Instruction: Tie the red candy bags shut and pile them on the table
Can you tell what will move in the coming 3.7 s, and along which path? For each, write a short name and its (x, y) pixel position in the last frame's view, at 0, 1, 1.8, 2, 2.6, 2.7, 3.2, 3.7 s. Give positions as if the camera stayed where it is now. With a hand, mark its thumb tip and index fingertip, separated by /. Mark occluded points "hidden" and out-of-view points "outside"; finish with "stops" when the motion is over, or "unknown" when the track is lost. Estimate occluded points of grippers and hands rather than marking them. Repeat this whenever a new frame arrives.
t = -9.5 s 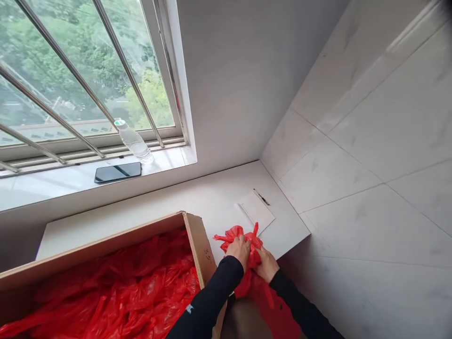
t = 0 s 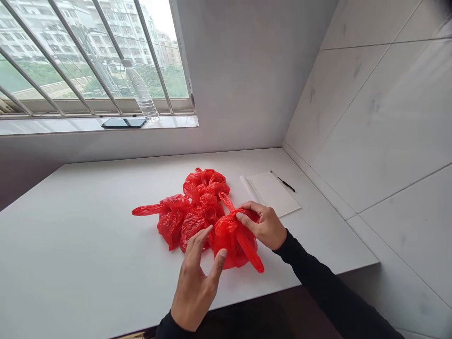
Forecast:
red plastic candy bag: (233, 241) (224, 263) (220, 270) (217, 273) (223, 283) (222, 279) (216, 286) (218, 285)
left hand: (221, 251)/(216, 232) (203, 266)/(194, 244) (193, 269)/(188, 280) (190, 282)/(182, 302) (193, 285)/(191, 266) (206, 287)/(191, 269) (188, 274)/(189, 275) (189, 275)/(190, 271)
right hand: (239, 215)/(236, 214) (249, 233)/(250, 213) (239, 265)/(236, 267) (243, 274)/(240, 278) (244, 260)/(234, 251) (241, 263)/(233, 262) (238, 268)/(235, 264) (248, 266)/(245, 263)

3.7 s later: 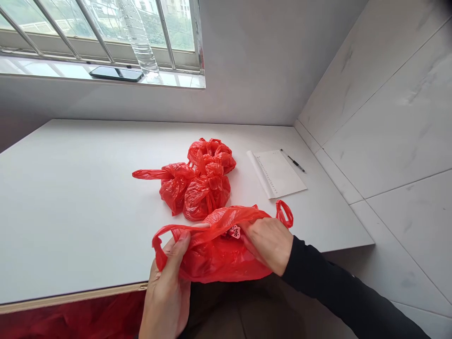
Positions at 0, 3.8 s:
red plastic candy bag: (219, 249) (238, 270)
left hand: (193, 235)/(193, 233) (244, 276)/(248, 246)
right hand: (249, 234)/(245, 232) (253, 225)/(253, 220)

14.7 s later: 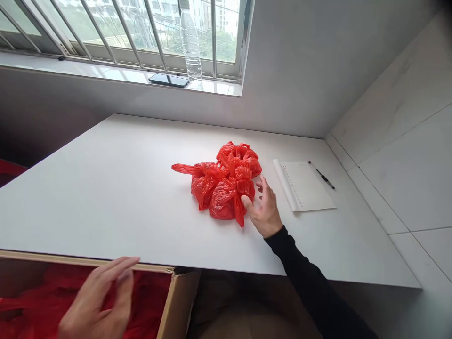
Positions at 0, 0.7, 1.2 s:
red plastic candy bag: (230, 198) (249, 239) (251, 245)
right hand: (246, 200)/(258, 180) (286, 216)/(270, 209) (273, 232)/(262, 225)

